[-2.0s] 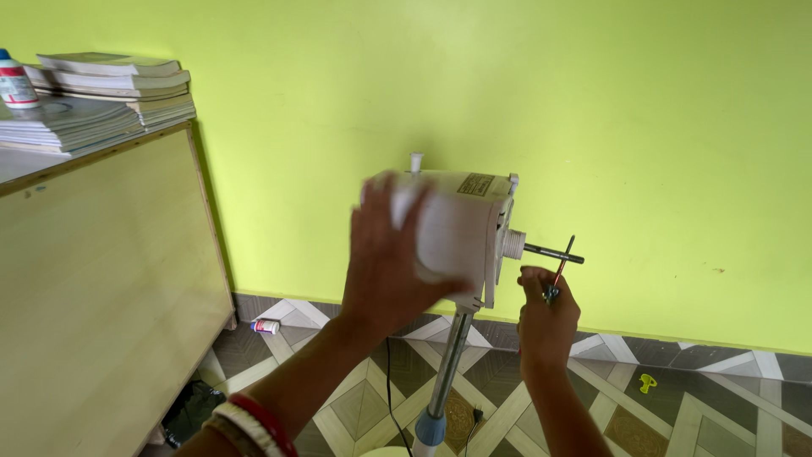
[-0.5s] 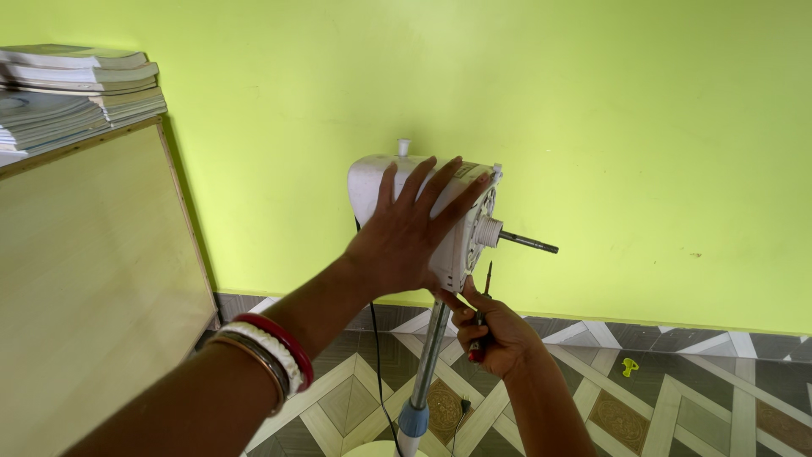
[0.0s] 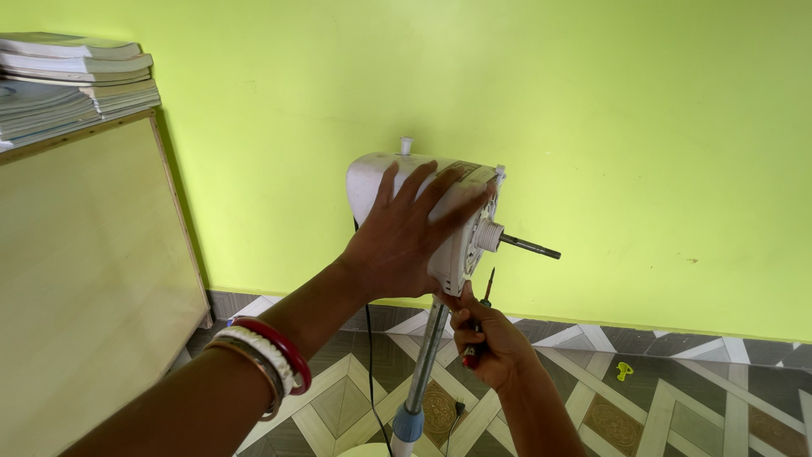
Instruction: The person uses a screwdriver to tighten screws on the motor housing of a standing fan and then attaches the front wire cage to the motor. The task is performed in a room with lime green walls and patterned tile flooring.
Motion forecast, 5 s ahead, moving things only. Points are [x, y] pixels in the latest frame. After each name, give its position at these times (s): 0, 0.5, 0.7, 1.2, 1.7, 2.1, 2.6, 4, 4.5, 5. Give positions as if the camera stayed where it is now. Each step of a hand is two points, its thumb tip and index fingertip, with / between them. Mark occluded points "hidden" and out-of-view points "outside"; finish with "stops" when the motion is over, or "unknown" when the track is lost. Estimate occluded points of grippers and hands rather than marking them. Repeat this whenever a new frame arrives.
screwdriver with green handle: [481, 317] [489, 320] [485, 315] [481, 319] [480, 317] [472, 323] [479, 336] [543, 255] [572, 226] [542, 224]
white fan motor housing: [431, 218] [436, 221] [427, 218] [429, 224] [432, 220] [440, 219] [442, 220] [464, 224] [468, 224] [475, 223]
left hand: [458, 298]/[494, 193] [457, 301]/[485, 223] [461, 311]/[488, 217] [453, 305]/[476, 210] [441, 305]/[490, 211] [457, 316]/[509, 216] [456, 300]/[497, 210] [429, 185]/[410, 173] [447, 168]/[449, 153] [481, 203]/[460, 175]
right hand: [473, 284]/[463, 299] [475, 290]/[466, 296] [469, 284]/[465, 296] [468, 283]/[465, 298] [466, 282]/[457, 297] [467, 283]/[438, 297] [477, 296]/[456, 313] [519, 234]/[515, 214] [532, 210]/[536, 195] [511, 207]/[531, 209]

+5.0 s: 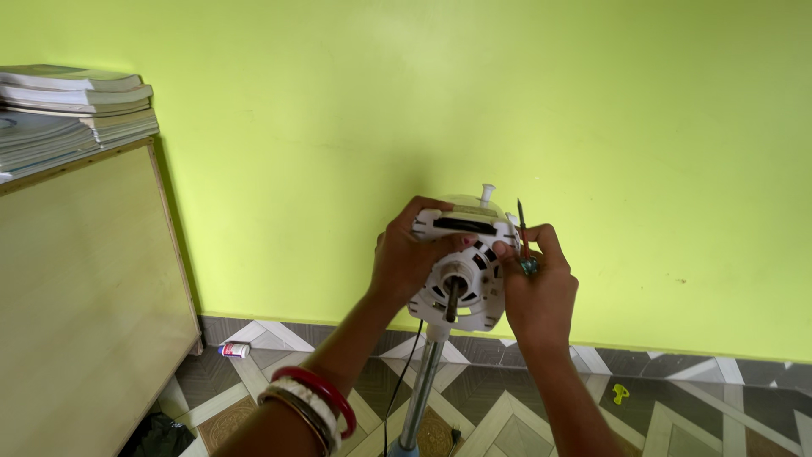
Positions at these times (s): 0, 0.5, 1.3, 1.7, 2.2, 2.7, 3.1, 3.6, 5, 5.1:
screwdriver with green handle: [528, 260] [520, 322] [508, 421] [510, 435] [545, 330] [535, 273] [511, 366] [529, 446] [385, 267] [385, 264]
white wire fan cage: hidden hidden hidden hidden hidden hidden hidden hidden [633, 251] [661, 245]
left hand: [469, 239]/[449, 211] [467, 250]/[454, 198] [478, 272]/[485, 218] [480, 277]/[486, 221] [551, 354]/[518, 307] [495, 342]/[503, 305] [514, 450]/[506, 372] outside [405, 300]/[380, 249] [404, 298]/[372, 238]
right hand: [498, 243]/[517, 245] [498, 264]/[513, 220] [489, 313]/[503, 304] [489, 325]/[496, 329] [604, 218]/[566, 224] [530, 291]/[511, 237] [567, 420]/[582, 343] outside/[582, 446] outside outside

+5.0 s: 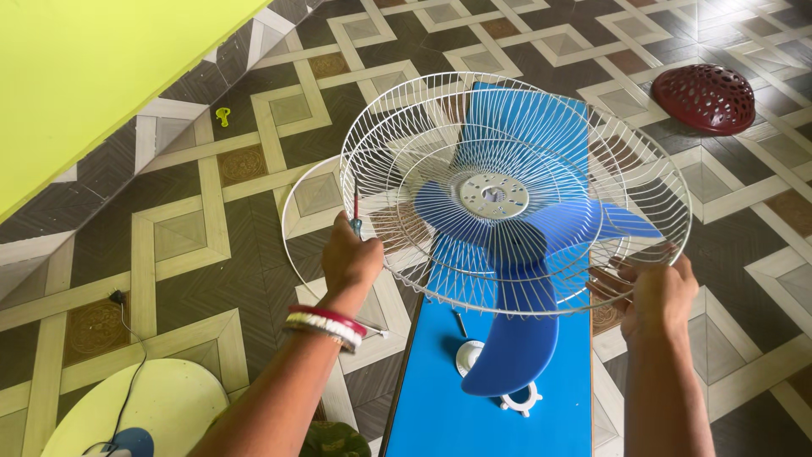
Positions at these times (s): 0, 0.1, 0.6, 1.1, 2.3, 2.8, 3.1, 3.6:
screwdriver with green handle: [355, 222] [355, 219] [317, 203] [200, 243] [198, 337] [214, 326] [240, 305] [258, 293]
white wire fan cage: [497, 194] [507, 188] [529, 138] [536, 122] [421, 241] [411, 244] [410, 235] [407, 231]
left hand: [370, 241]/[351, 212] [369, 239]/[346, 204] [353, 221]/[306, 168] [278, 260]/[199, 177] [221, 317]/[218, 299] [238, 317]/[232, 312] [260, 307]/[245, 304] [274, 298]/[261, 295]
right hand: [639, 265]/[649, 245] [656, 261]/[665, 237] [688, 300]/[725, 261] [692, 300]/[714, 277] [594, 307]/[597, 282] [572, 302]/[579, 285] [562, 281]/[567, 268] [541, 277]/[545, 266]

